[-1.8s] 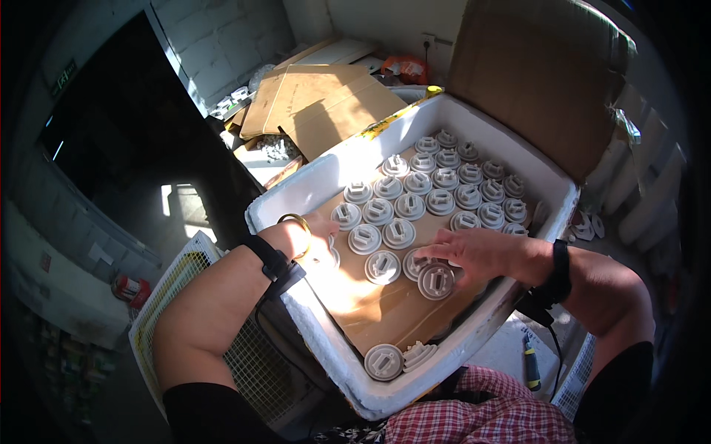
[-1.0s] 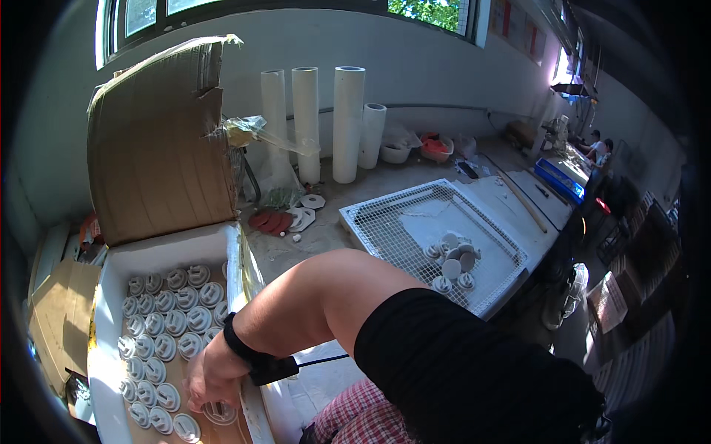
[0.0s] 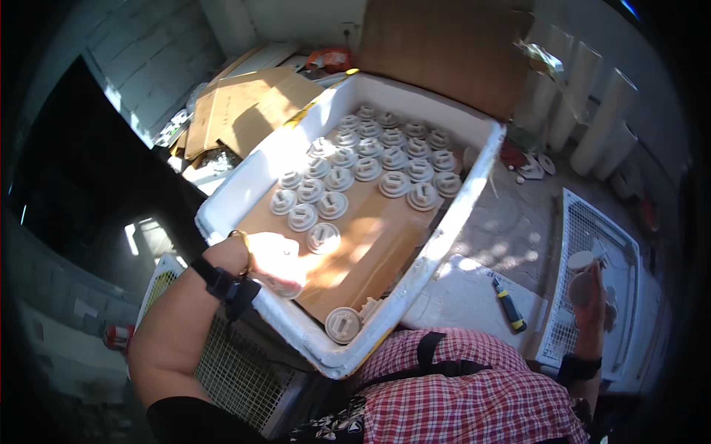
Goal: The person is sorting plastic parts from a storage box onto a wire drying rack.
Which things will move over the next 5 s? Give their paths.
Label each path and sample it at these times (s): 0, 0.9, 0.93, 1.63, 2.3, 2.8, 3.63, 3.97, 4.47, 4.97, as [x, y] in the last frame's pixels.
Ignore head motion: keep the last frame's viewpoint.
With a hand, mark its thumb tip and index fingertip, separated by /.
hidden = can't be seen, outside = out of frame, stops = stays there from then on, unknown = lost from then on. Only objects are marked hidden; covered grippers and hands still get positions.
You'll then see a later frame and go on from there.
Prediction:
bunch of white round plastic parts: [584, 277] [605, 328] [605, 327] [604, 307] [604, 307] hidden hidden hidden hidden hidden
bunch of white round plastic parts: [286, 283] hidden hidden [573, 275] [582, 286] stops
bunch of white round plastic parts: [342, 324] [342, 324] [342, 324] [342, 324] [342, 324] [342, 324] [342, 324] [341, 313] [343, 323] [362, 200]
bunch of white round plastic parts: [369, 309] [369, 309] [369, 309] [369, 309] [369, 309] [369, 309] [369, 309] [369, 309] [360, 300] [455, 145]
left hand: [296, 292]/[284, 269] [503, 212]/[498, 204] [514, 213]/[508, 206] [575, 274]/[567, 268] [611, 200]/[605, 186] [320, 190]/[319, 178] [310, 258]/[309, 234] [338, 328]/[332, 302] [347, 345]/[342, 317] [375, 213]/[363, 197]
right hand: [598, 266]/[590, 261] [607, 320]/[605, 334] [607, 319]/[605, 332] [589, 375]/[591, 372] [595, 324]/[598, 318] [547, 291]/[547, 280] [466, 241]/[456, 226] [361, 291]/[361, 277] [372, 316]/[369, 297] [465, 150]/[453, 137]

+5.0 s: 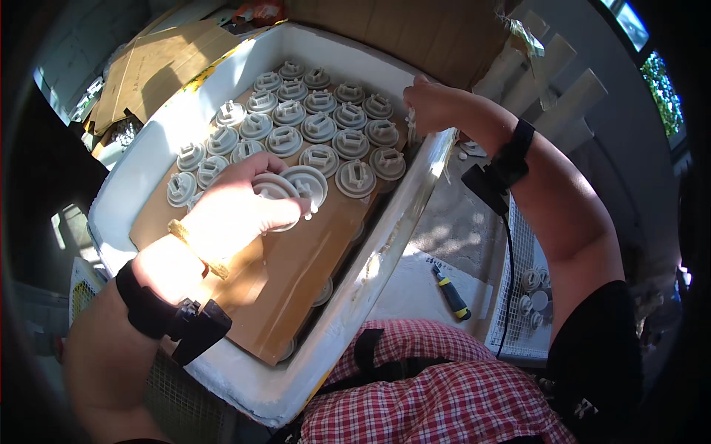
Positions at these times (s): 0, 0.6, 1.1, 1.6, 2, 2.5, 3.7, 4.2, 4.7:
bunch of white round plastic parts: [289, 195] [329, 156] [326, 159] [330, 164] [333, 164] [328, 167] [240, 119] [522, 279] [535, 260]
bunch of white round plastic parts: [412, 118] [412, 104] [411, 92] [410, 100] [409, 107] [408, 115] [545, 280] [551, 282] [551, 282]
left hand: [308, 208]/[291, 181] [341, 160]/[318, 143] [339, 169]/[317, 147] [340, 182]/[323, 144] [339, 183]/[332, 138] [336, 186]/[330, 138] [208, 117]/[216, 104] [531, 261]/[519, 267] [546, 246]/[533, 252]
right hand: [424, 125]/[411, 108] [409, 145]/[411, 133] [411, 113]/[412, 104] [424, 123]/[421, 124] [421, 116]/[419, 119] [424, 107]/[419, 103] [550, 278]/[552, 280] [543, 300]/[543, 296] [545, 326]/[545, 321]

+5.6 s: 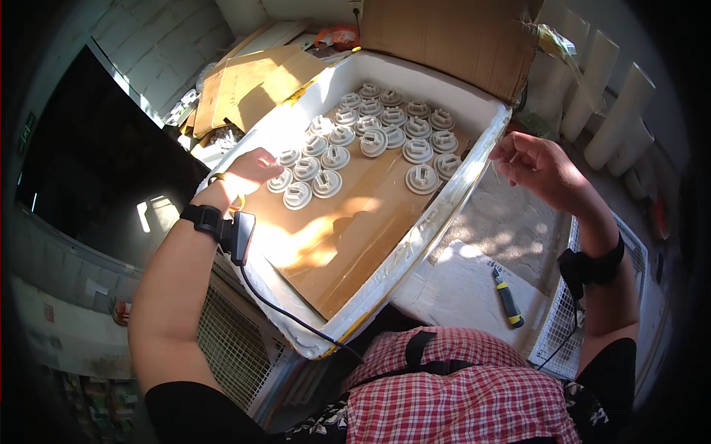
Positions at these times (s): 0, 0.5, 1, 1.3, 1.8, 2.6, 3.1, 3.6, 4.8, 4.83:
bunch of white round plastic parts: [279, 180] [276, 175] [281, 178] [280, 180] [290, 205] [325, 185] [332, 197] [351, 205] [342, 217] [341, 216]
bunch of white round plastic parts: [422, 179] [419, 179] [417, 184] [415, 146] [413, 150] [429, 129] [447, 163] [432, 176] [366, 187] [365, 185]
left hand: [286, 171]/[275, 162] [282, 178]/[278, 170] [283, 180]/[278, 170] [282, 185]/[274, 172] [293, 209]/[283, 190] [332, 199]/[324, 172] [334, 214]/[330, 181] [344, 220]/[345, 188] [350, 205]/[336, 192] [343, 201]/[327, 188]
right hand: [504, 168]/[499, 161] [428, 189]/[421, 163] [432, 198]/[418, 170] [425, 159]/[419, 130] [415, 167]/[413, 134] [429, 149]/[425, 124] [434, 169]/[451, 153] [428, 191]/[432, 161] [364, 198]/[372, 180] [357, 198]/[366, 178]

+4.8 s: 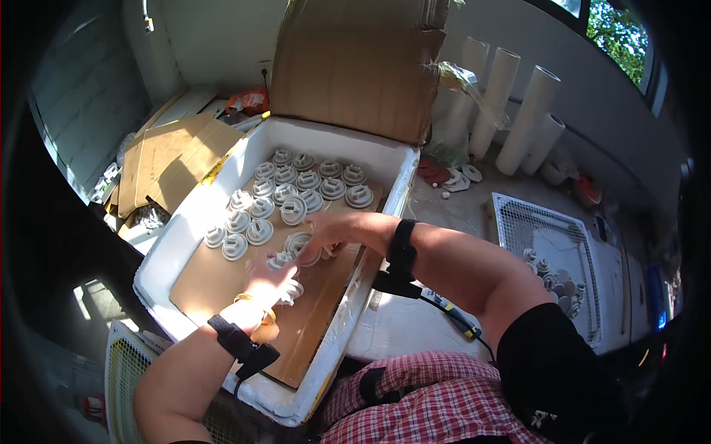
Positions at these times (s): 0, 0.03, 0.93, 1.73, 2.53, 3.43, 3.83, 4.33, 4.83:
bunch of white round plastic parts: [286, 280] [284, 278] [292, 257] [287, 259] [286, 257] [237, 255] [360, 301] [534, 297] [558, 281]
bunch of white round plastic parts: [304, 248] [303, 246] [304, 226] [308, 231] [308, 231] [269, 207] [412, 242] [563, 290] [569, 280]
left hand: [291, 267]/[275, 256] [284, 264]/[265, 253] [288, 231]/[285, 230] [280, 226]/[287, 238] [280, 228]/[286, 238] [222, 204]/[246, 210] [396, 231]/[412, 243] [565, 276]/[558, 282] [576, 262]/[564, 260]
right hand: [305, 259]/[308, 240] [298, 260]/[302, 239] [295, 228]/[302, 219] [298, 227]/[303, 229] [303, 232]/[307, 234] [256, 220]/[257, 206] [428, 266]/[405, 230] [569, 291]/[562, 279] [576, 273]/[573, 269]

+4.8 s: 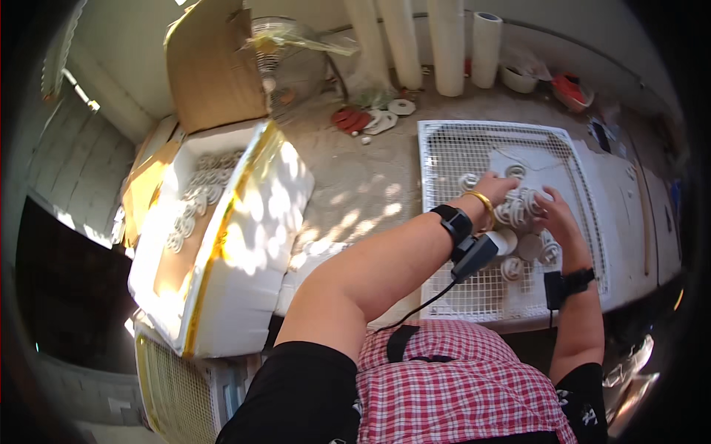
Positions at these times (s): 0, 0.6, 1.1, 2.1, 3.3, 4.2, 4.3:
bunch of white round plastic parts: [534, 204] [520, 207] hidden hidden hidden hidden hidden
bunch of white round plastic parts: hidden [145, 247] [172, 243] [182, 247] [180, 253] [184, 264] [186, 264]
bunch of white round plastic parts: hidden [197, 208] [197, 208] [208, 210] [208, 199] [214, 204] [213, 203]
left hand: [519, 179]/[508, 180] [138, 197]/[143, 194] [179, 251]/[175, 233] [187, 256]/[182, 240] [186, 263]/[181, 247] [186, 274]/[183, 254] [188, 275]/[184, 255]
right hand: [538, 193]/[541, 187] [524, 191]/[527, 173] [365, 224]/[359, 199] [223, 215]/[202, 209] [216, 211]/[205, 194] [216, 215]/[200, 194] [213, 212]/[200, 191]

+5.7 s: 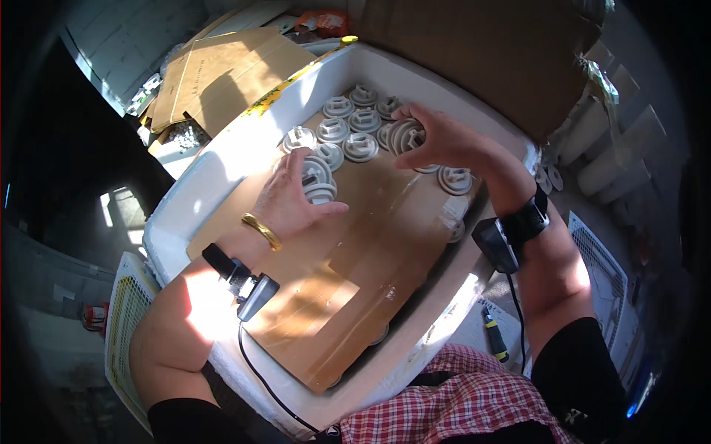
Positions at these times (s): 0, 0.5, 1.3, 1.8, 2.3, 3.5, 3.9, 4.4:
bunch of white round plastic parts: [317, 182] [329, 202] [339, 210] [351, 228] [369, 233] [367, 239] [378, 267] [362, 273]
bunch of white round plastic parts: [405, 138] [458, 169] [463, 181] [458, 184] [455, 184] [409, 238] [414, 257] [405, 262]
left hand: [336, 208]/[307, 154] [335, 242]/[329, 171] [351, 247]/[351, 186] [356, 263]/[361, 206] [369, 265]/[362, 211] [374, 208]/[371, 219] [377, 232]/[366, 243] [357, 240]/[359, 231]
right hand: [401, 173]/[401, 127] [433, 178]/[445, 160] [438, 178]/[461, 169] [437, 185]/[459, 167] [438, 189]/[454, 168] [383, 210]/[379, 219] [376, 238]/[375, 246] [373, 236]/[370, 251]

